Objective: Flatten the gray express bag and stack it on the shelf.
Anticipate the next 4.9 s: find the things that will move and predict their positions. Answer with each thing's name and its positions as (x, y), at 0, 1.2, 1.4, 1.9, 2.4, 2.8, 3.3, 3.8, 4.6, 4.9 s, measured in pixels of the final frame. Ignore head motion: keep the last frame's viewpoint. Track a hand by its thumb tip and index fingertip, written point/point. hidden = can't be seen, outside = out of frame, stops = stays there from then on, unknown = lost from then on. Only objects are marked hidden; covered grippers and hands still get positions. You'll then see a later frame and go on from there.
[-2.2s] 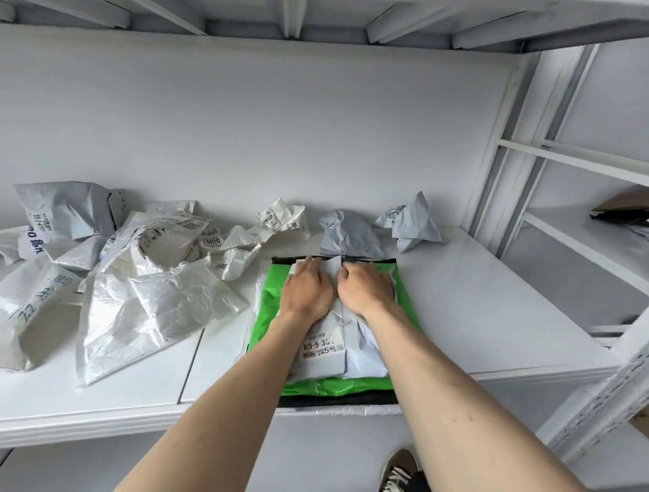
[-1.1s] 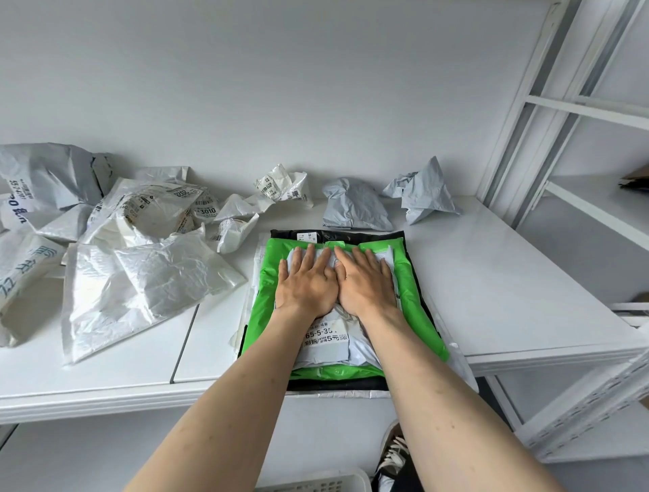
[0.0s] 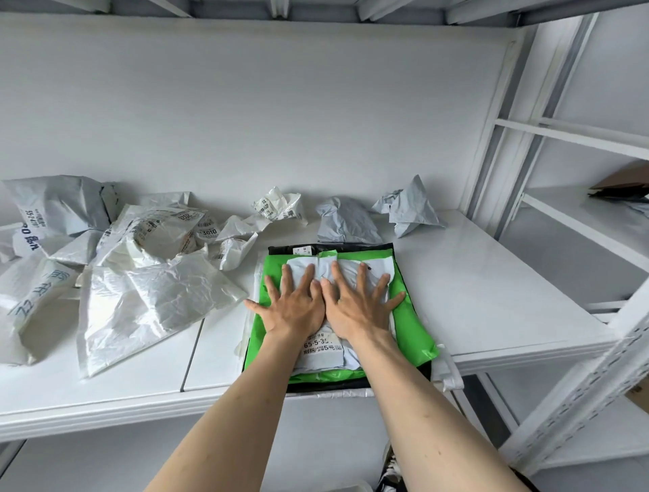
gray express bag marked 7936: (410, 208) (408, 195) (404, 199) (398, 175) (360, 160) (346, 189) (335, 218) (321, 200) (317, 242) (332, 300)
left hand: (315, 281)/(310, 261) (351, 195)/(331, 221) (348, 191)/(332, 225) (332, 201)/(333, 211) (319, 137)/(312, 109) (342, 125)/(324, 138) (250, 155)/(252, 167) (252, 170)/(251, 178) (280, 265)/(295, 272) (286, 249)/(275, 256)
right hand: (325, 278)/(336, 258) (402, 198)/(406, 216) (397, 229)/(395, 230) (417, 208)/(421, 181) (416, 134)/(406, 122) (391, 132)/(374, 127) (435, 158)/(418, 151) (426, 161)/(441, 162) (372, 246)/(362, 234) (381, 300)/(370, 292)

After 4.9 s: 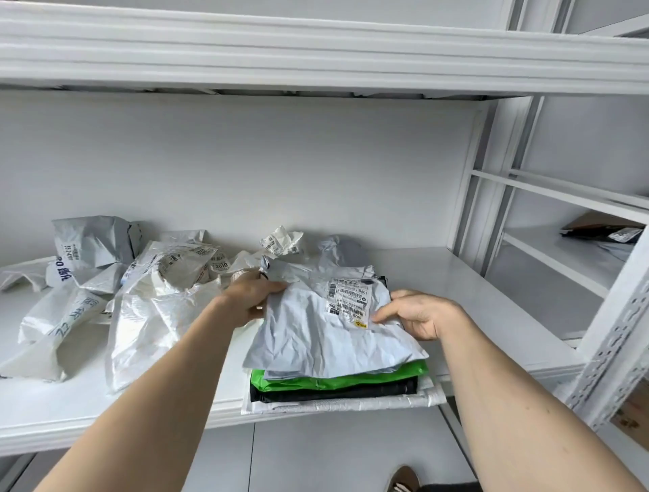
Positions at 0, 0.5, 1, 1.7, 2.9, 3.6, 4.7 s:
gray express bag labeled 65-5-35: hidden hidden hidden hidden hidden (309, 321) (333, 324)
gray express bag marked 7936: (330, 323) (339, 323) (333, 323) (332, 338) (333, 334) (381, 316) (397, 342)
left hand: (291, 279)/(281, 285) (284, 292)/(282, 281) (323, 277)/(322, 267) (320, 306)/(320, 289) (303, 286)/(304, 274) (300, 317)/(302, 310) (292, 318)/(284, 302)
right hand: (371, 324)/(362, 317) (374, 310)/(383, 294) (329, 279)/(330, 266) (329, 306)/(331, 289) (351, 300)/(365, 287) (450, 303)/(451, 304) (390, 302)/(388, 302)

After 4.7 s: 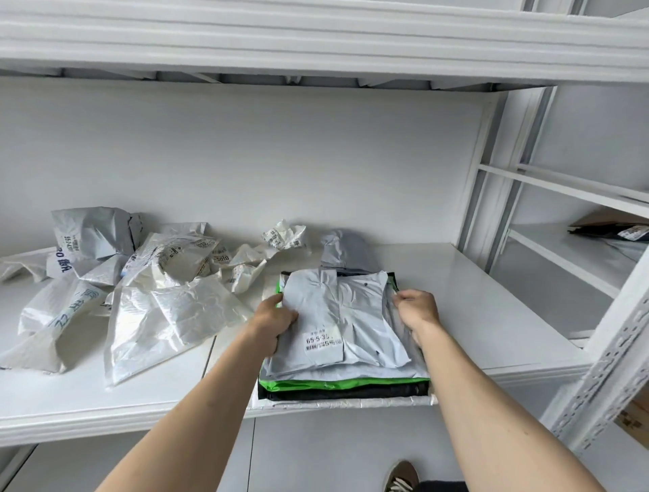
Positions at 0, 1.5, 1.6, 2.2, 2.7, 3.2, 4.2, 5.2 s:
gray express bag labeled 65-5-35: (335, 320) (338, 339) stops
gray express bag marked 7936: (401, 340) (386, 347) stops
small gray express bag: (347, 252) (347, 252) (347, 252) (341, 244) (341, 218) (349, 252) (347, 295) (335, 319)
left hand: (294, 313)/(286, 297) (323, 281)/(323, 279) (322, 272)/(322, 268) (282, 263)/(286, 258) (294, 225)/(284, 218) (307, 205)/(322, 230) (313, 316)/(297, 277) (329, 286)/(330, 280)
right hand: (393, 298)/(392, 299) (341, 277)/(340, 271) (344, 269)/(342, 266) (318, 253)/(329, 260) (370, 186)/(369, 173) (381, 206)/(387, 184) (385, 264)/(375, 272) (337, 281)/(335, 277)

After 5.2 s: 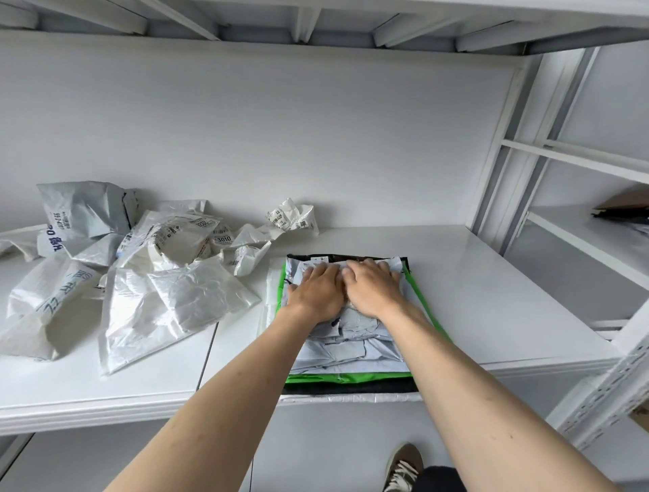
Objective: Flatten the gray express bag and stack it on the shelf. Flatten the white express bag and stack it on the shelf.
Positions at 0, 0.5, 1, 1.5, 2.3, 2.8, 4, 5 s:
small gray express bag: (347, 307) (346, 314) (344, 315) (345, 316) (345, 354) stops
white express bag labeled 4005: (198, 294) (198, 294) (198, 294) (198, 294) (198, 294) (198, 294) (320, 231) (348, 304)
left hand: (341, 271)/(341, 264) (338, 290)/(335, 269) (337, 295)/(334, 275) (336, 296)/(333, 278) (219, 265)/(222, 248) (148, 312)/(151, 288) (277, 225)/(275, 243) (347, 280)/(348, 258)
right hand: (349, 266)/(347, 261) (346, 287)/(343, 268) (346, 290)/(342, 274) (347, 292)/(342, 276) (250, 278)/(241, 274) (186, 362)/(189, 328) (338, 225)/(346, 213) (347, 291)/(345, 263)

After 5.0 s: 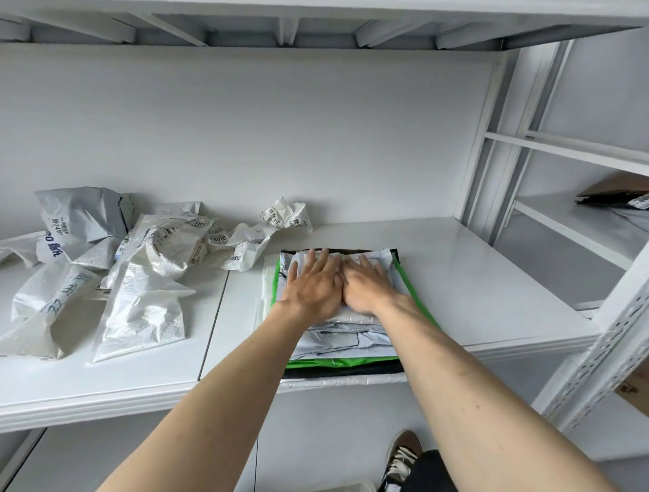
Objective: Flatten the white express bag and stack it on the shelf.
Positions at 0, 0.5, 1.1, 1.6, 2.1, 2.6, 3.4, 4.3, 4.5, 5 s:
white express bag labeled 4005: (340, 294) (337, 303) (337, 306) (337, 307) (327, 302) (331, 292) stops
white express bag labeled 3002: (142, 312) (142, 312) (142, 312) (142, 312) (142, 312) (142, 312) (115, 268) (287, 207) (334, 228) (326, 263)
left hand: (337, 271)/(338, 250) (332, 292)/(331, 268) (332, 294)/(331, 272) (332, 296)/(332, 274) (326, 289)/(322, 270) (160, 290)/(137, 251) (98, 265)/(98, 265) (244, 226)/(253, 227) (282, 228)/(279, 214) (302, 249)/(299, 224)
right hand: (338, 282)/(336, 255) (341, 284)/(338, 263) (341, 287)/(338, 268) (339, 289)/(338, 271) (340, 286)/(336, 264) (209, 259)/(212, 268) (168, 248)/(181, 264) (318, 223)/(328, 204) (356, 205)/(359, 207) (327, 254)/(328, 268)

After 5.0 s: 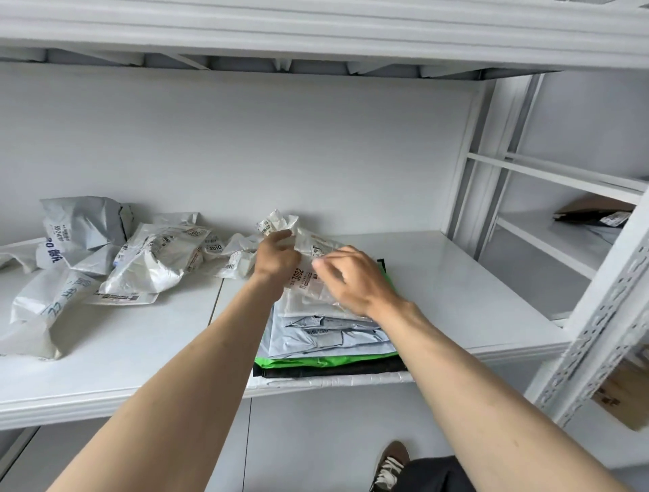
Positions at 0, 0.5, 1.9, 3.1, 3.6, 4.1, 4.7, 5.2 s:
white express bag labeled 3002: (312, 269) (315, 291) (322, 307) (323, 295) stops
white express bag labeled 2028: (157, 259) (157, 259) (157, 259) (157, 259) (157, 259) (138, 253) (185, 237) (292, 240)
left hand: (292, 257)/(290, 234) (298, 278)/(293, 253) (318, 289)/(317, 275) (235, 276)/(234, 261) (139, 298)/(143, 281) (111, 285)/(117, 277) (133, 210)/(124, 208) (239, 204)/(245, 218)
right hand: (314, 261)/(316, 275) (328, 275)/(327, 261) (321, 306)/(323, 274) (261, 269)/(255, 264) (182, 294)/(172, 288) (170, 283)/(170, 272) (222, 205)/(228, 217) (344, 213)/(349, 209)

